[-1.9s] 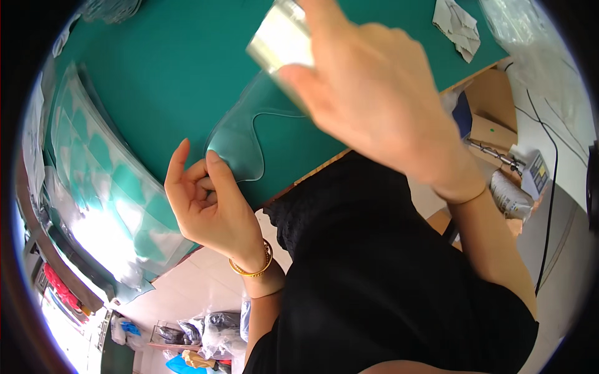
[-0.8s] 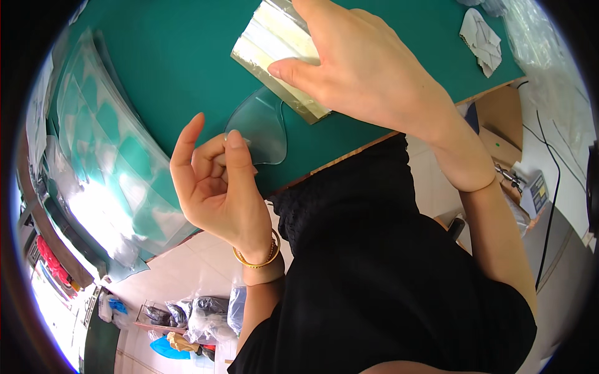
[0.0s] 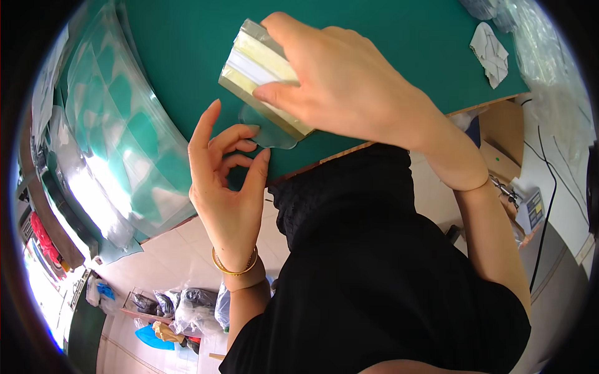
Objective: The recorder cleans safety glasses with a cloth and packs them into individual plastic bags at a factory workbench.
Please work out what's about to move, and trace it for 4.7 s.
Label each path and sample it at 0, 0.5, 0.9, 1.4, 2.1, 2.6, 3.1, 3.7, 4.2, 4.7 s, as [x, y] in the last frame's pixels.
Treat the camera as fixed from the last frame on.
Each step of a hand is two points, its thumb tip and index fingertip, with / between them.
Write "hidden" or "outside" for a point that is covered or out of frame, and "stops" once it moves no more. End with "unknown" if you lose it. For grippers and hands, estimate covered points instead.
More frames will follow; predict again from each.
gold striped scraper card: [267, 80] [246, 99] [400, 13] stops
white cleaning cloth: [490, 54] [490, 54] [490, 54] [490, 54] [407, 67] [290, 110] [295, 60] [490, 58] [490, 65] [490, 65]
clear goggle lens: [270, 131] [316, 52] [300, 69] hidden hidden hidden hidden hidden hidden hidden
clear goggle lens: hidden hidden hidden outside [299, 71] [275, 85] [280, 80] [294, 78] stops
goggle-shaped protective film: hidden hidden hidden hidden hidden hidden hidden hidden [68, 134] [80, 92]
clear plastic backing sheet: [126, 131] [126, 131] [126, 131] [126, 131] [126, 131] [126, 131] [126, 131] [126, 131] [115, 159] [143, 151]
left hand: [264, 153]/[219, 105] [260, 156]/[220, 126] [288, 109]/[269, 73] unknown
right hand: [280, 80]/[294, 49] [260, 111]/[271, 68] outside [495, 1]/outside [442, 15]/[447, 3] [318, 111]/[306, 100] [312, 62]/[319, 53] [497, 53]/[497, 46] [84, 115]/[89, 100] [84, 49]/[100, 48]

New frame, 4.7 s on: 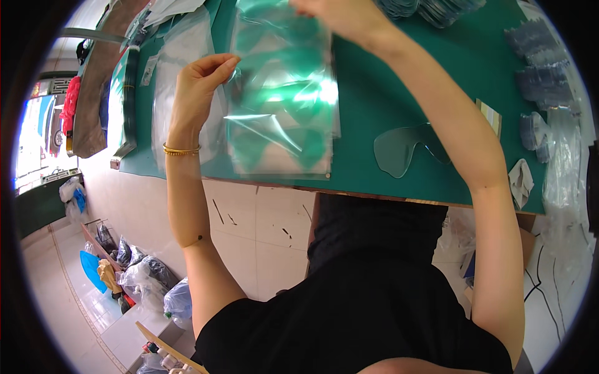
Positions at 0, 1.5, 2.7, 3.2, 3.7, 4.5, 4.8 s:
gold striped scraper card: [490, 119] [490, 119] [490, 119] [490, 119] [477, 140] [468, 139] [453, 133]
goggle-shaped protective film: [271, 19] [418, 141] [416, 139] stops
clear plastic backing sheet: [262, 108] [314, 80] stops
left hand: [235, 61]/[238, 58] [381, 160]/[380, 138] [373, 149]/[362, 126] [372, 150]/[363, 126] unknown
right hand: outside/[312, 10] [464, 153]/[461, 159] [456, 153]/[454, 158] [465, 149]/[464, 154] [476, 127]/[495, 107] [478, 129]/[490, 109] [461, 126]/[475, 109]

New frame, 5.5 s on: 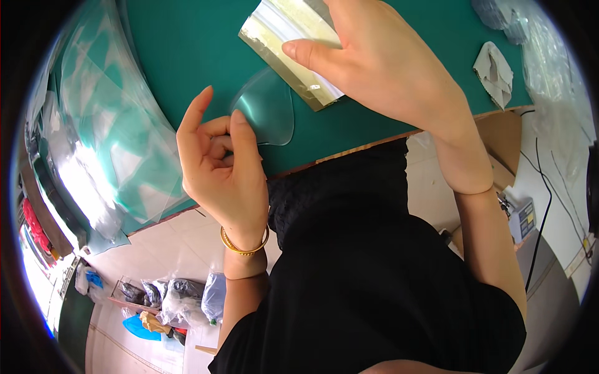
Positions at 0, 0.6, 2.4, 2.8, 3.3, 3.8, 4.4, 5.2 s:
gold striped scraper card: [292, 51] [284, 53] [242, 106] [391, 25] [421, 13] stops
white cleaning cloth: [494, 74] [494, 74] [494, 74] [494, 74] [494, 74] [494, 74] [492, 66] [278, 91]
clear goggle lens: [276, 89] [276, 89] [300, 54] [276, 78] [280, 27] hidden hidden hidden
clear goggle lens: hidden hidden hidden hidden [505, 4] outside [286, 69] [262, 102]
goggle-shaped protective film: [273, 92] [269, 94] hidden [276, 78] [280, 27] hidden hidden hidden
left hand: [237, 117]/[208, 95] [235, 122]/[186, 103] [249, 159]/[209, 131] [219, 163]/[204, 144] [248, 51]/[236, 21] unknown
right hand: [301, 39]/[323, 6] [293, 43]/outside [251, 118]/[264, 78] outside unknown

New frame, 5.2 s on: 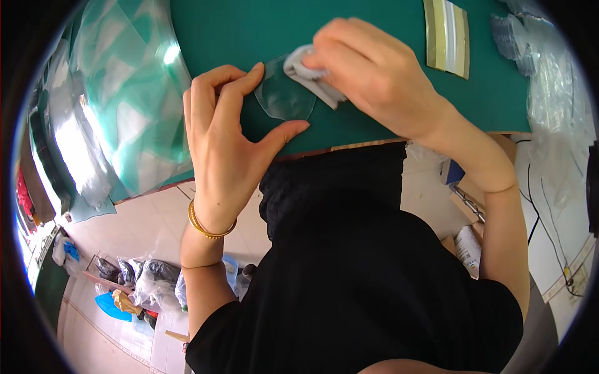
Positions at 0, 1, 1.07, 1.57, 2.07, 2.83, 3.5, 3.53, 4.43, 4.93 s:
white cleaning cloth: [312, 73] [506, 87] [501, 86] [508, 94] stops
clear goggle lens: [295, 79] [325, 63] stops
goggle-shaped protective film: hidden hidden hidden hidden hidden hidden [400, 221] [398, 221] [329, 63] [328, 62]
clear plastic backing sheet: [126, 93] [126, 93] [126, 93] [99, 81] [78, 121] hidden hidden hidden hidden hidden
left hand: [291, 122]/[262, 71] [249, 118]/[215, 73] [163, 97]/[134, 78] [76, 67]/[84, 57] unknown
right hand: [327, 75]/[321, 63] [519, 82]/[520, 81] [520, 78]/[524, 72] unknown

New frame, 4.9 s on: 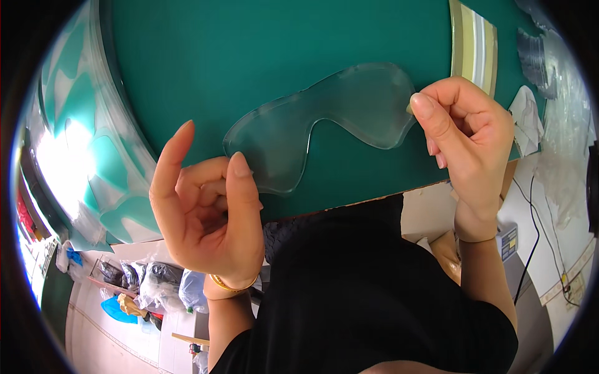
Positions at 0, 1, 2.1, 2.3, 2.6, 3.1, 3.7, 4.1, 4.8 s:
gold striped scraper card: [474, 47] [474, 47] [420, 86] [388, 72] [379, 61] [291, 40] [288, 75] [288, 80] [465, 21]
clear goggle lens: [318, 108] [318, 108] [318, 108] [318, 108] [318, 108] [318, 108] [272, 137] [268, 136] [302, 100]
goggle-shaped protective film: [318, 108] [312, 108] [310, 92] [307, 93] [321, 106] [271, 122] [272, 137] [268, 137] [303, 102]
left hand: [240, 161]/[181, 125] [242, 152]/[188, 118] [231, 140]/[182, 109] [234, 143]/[184, 109] [237, 169]/[155, 128] [232, 158]/[170, 124] [256, 185]/[212, 135] [254, 181]/[214, 147] [275, 153]/[252, 100]
right hand: [416, 96]/[419, 110] [457, 86]/[461, 87] [447, 104]/[478, 64] [415, 97]/[452, 60] [402, 95]/[437, 73] [343, 87]/[362, 57] [318, 106]/[349, 60] [310, 103]/[343, 53] [514, 50]/[516, 26]

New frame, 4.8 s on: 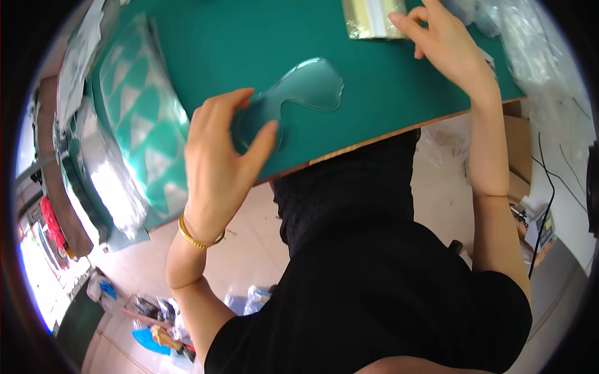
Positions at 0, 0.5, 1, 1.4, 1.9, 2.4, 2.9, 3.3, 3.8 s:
white cleaning cloth: [488, 62] [488, 62] [488, 62] [488, 62] [336, 93] [265, 132] [365, 79] [467, 63] [437, 74]
clear goggle lens: [279, 95] outside outside hidden hidden hidden hidden hidden hidden
clear goggle lens: hidden [463, 5] [400, 48] [306, 82] [290, 94] [291, 87] [299, 85] [265, 110] [265, 110]
goggle-shaped protective film: [279, 95] outside outside hidden hidden hidden hidden hidden hidden
clear sheet of goggle-shaped films: [140, 117] [140, 117] [140, 117] [140, 117] [140, 117] [140, 117] [140, 117] [140, 117] [165, 119]
left hand: [268, 128]/[250, 97] [242, 24]/outside unknown
right hand: [404, 10]/outside [484, 13]/outside [423, 43]/[415, 22] [446, 37]/[452, 24] [362, 89]/[346, 80] [294, 136]/[284, 130] [364, 78]/[375, 75] [479, 53]/[482, 44] [166, 71]/[171, 57]

